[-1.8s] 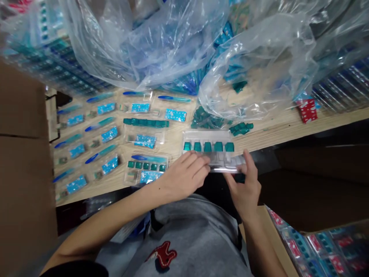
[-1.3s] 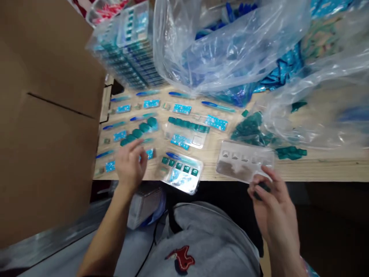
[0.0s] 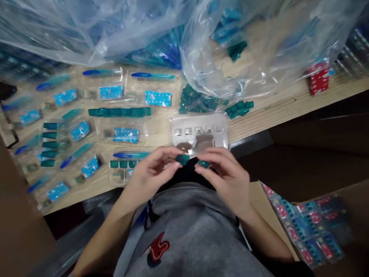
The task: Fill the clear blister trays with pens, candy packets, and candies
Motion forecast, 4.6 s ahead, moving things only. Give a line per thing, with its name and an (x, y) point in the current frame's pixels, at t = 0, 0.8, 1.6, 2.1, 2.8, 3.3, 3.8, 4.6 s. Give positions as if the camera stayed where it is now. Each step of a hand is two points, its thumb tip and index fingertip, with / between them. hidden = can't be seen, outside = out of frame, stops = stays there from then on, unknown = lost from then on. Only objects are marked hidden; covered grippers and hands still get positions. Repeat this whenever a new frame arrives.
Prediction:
teal square candy: (182, 159) (179, 132) (177, 135) (179, 136) (182, 137) stops
teal square candy: (204, 164) (210, 142) (188, 133) (236, 116) (246, 121) hidden hidden hidden
teal square candy: hidden hidden hidden hidden hidden (205, 138) (189, 148) (178, 132)
left hand: (179, 161)/(182, 153) (177, 134)/(179, 130) (176, 139)/(181, 131) (214, 84)/(235, 84) (222, 83)/(224, 85) (216, 154)/(222, 133) (184, 151)/(196, 142) (177, 137)/(185, 129)
right hand: (197, 166)/(195, 159) (209, 144)/(205, 134) (188, 136)/(183, 132) (237, 120)/(234, 112) (250, 125)/(248, 116) (217, 114)/(198, 117) (200, 139)/(194, 130) (201, 133)/(193, 139)

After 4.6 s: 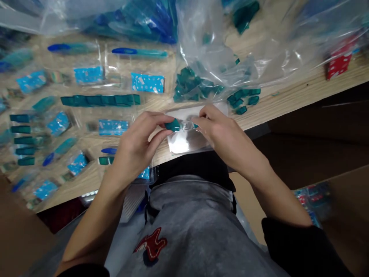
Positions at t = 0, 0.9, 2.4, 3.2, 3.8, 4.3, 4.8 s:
teal square candy: (173, 125) (188, 126) stops
teal square candy: hidden (230, 132) (210, 123) (213, 122) stops
teal square candy: hidden (246, 139) hidden (242, 161) (220, 168) (230, 118) (219, 120)
left hand: (172, 130)/(181, 121) (200, 137)/(210, 123) (198, 155)/(197, 150) (203, 160)/(216, 152) (212, 162)/(208, 169) (197, 153)/(197, 151) (190, 147)/(190, 152)
right hand: (200, 125)/(191, 132) (227, 137)/(222, 120) (211, 125)/(202, 123) (229, 172)/(244, 135) (214, 181)/(216, 164) (223, 124)/(224, 117) (222, 122)/(213, 119)

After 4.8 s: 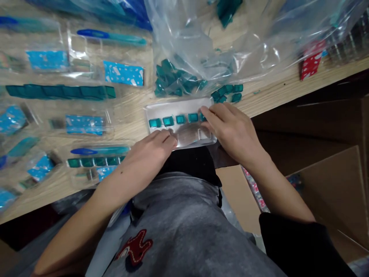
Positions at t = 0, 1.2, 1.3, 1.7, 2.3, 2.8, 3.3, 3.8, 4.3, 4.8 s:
teal square candy: (203, 117) hidden hidden (226, 130) (230, 137) (211, 164) (206, 158) (178, 149) (192, 148) (190, 127)
left hand: (174, 145)/(175, 149) (173, 148)/(173, 149) (173, 147)/(172, 150) (168, 149)/(168, 152) (178, 152)/(183, 148) (197, 167)/(206, 146) (200, 163)/(204, 154) (178, 157)/(180, 148) (191, 157)/(187, 145) (188, 133)/(190, 125)
right hand: (206, 118)/(198, 115) (209, 129)/(196, 122) (210, 129)/(196, 121) (236, 124)/(228, 122) (237, 136)/(231, 127) (231, 166)/(240, 158) (216, 154)/(246, 134) (248, 107)/(253, 102) (209, 141)/(202, 127) (235, 121)/(235, 113)

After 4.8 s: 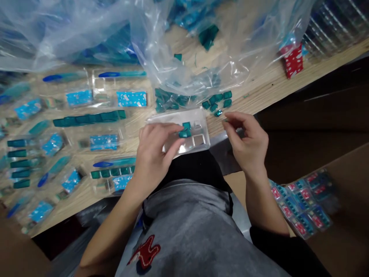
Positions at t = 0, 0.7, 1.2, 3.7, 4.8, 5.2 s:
teal square candy: (184, 134) (198, 124) (197, 125) hidden hidden hidden
teal square candy: hidden hidden hidden hidden (144, 153) (142, 135)
left hand: (183, 139)/(184, 132) (190, 134)/(192, 128) (175, 152)/(176, 154) (67, 159)/(71, 145) (149, 158)/(145, 140) (142, 141)/(144, 131)
right hand: (226, 123)/(222, 117) (199, 125)/(193, 122) (205, 128)/(200, 129) (190, 62)/(177, 63) (137, 160)/(131, 161) (186, 150)/(180, 134)

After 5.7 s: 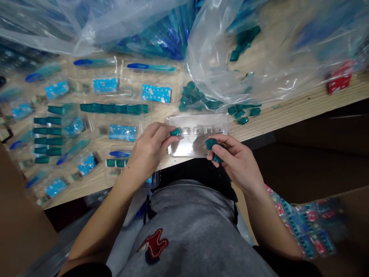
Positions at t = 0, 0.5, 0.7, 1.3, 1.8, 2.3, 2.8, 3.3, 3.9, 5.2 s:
teal square candy: (210, 144) (194, 148) (190, 149) (188, 135) stops
teal square candy: hidden hidden hidden (210, 147) (204, 148) (199, 147) (200, 150) (199, 131) stops
teal square candy: hidden hidden hidden (219, 142) (217, 147) (224, 150) (219, 150) (243, 142) (229, 137) (207, 131)
left hand: (177, 137)/(176, 131) (187, 152)/(196, 139) (186, 151)/(191, 149) (190, 138)/(196, 133) (204, 158)/(213, 145) (198, 154)/(203, 141) (199, 156)/(202, 148) (198, 136)/(202, 128) (193, 136)/(201, 121) (170, 158)/(179, 150)
right hand: (210, 145)/(207, 139) (194, 150)/(189, 142) (193, 153)/(188, 143) (211, 146)/(211, 133) (206, 149)/(207, 136) (209, 151)/(210, 142) (202, 152)/(211, 145) (231, 140)/(231, 130) (226, 138)/(223, 127) (199, 54)/(216, 58)

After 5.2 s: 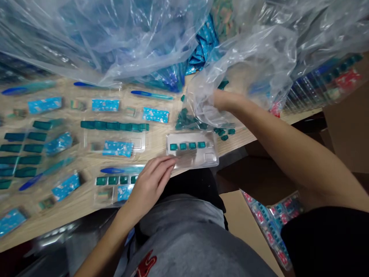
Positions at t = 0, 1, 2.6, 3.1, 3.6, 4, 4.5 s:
clear blister tray: (192, 150) (192, 150) (70, 135) (51, 138) stops
teal square candy: hidden (222, 159) (223, 149) (189, 165) (198, 171) (204, 165) (212, 144)
left hand: (171, 168)/(179, 162) (209, 167)/(213, 162) (63, 165)/(65, 176) (126, 172)/(136, 165) (186, 178)/(197, 175) (209, 167)/(199, 163) (192, 165)/(196, 162)
right hand: (191, 90)/(203, 94) (211, 167)/(214, 157) (220, 151)/(220, 143) (188, 173)/(192, 152) (198, 178)/(204, 158) (207, 176)/(202, 167) (214, 147)/(207, 142)

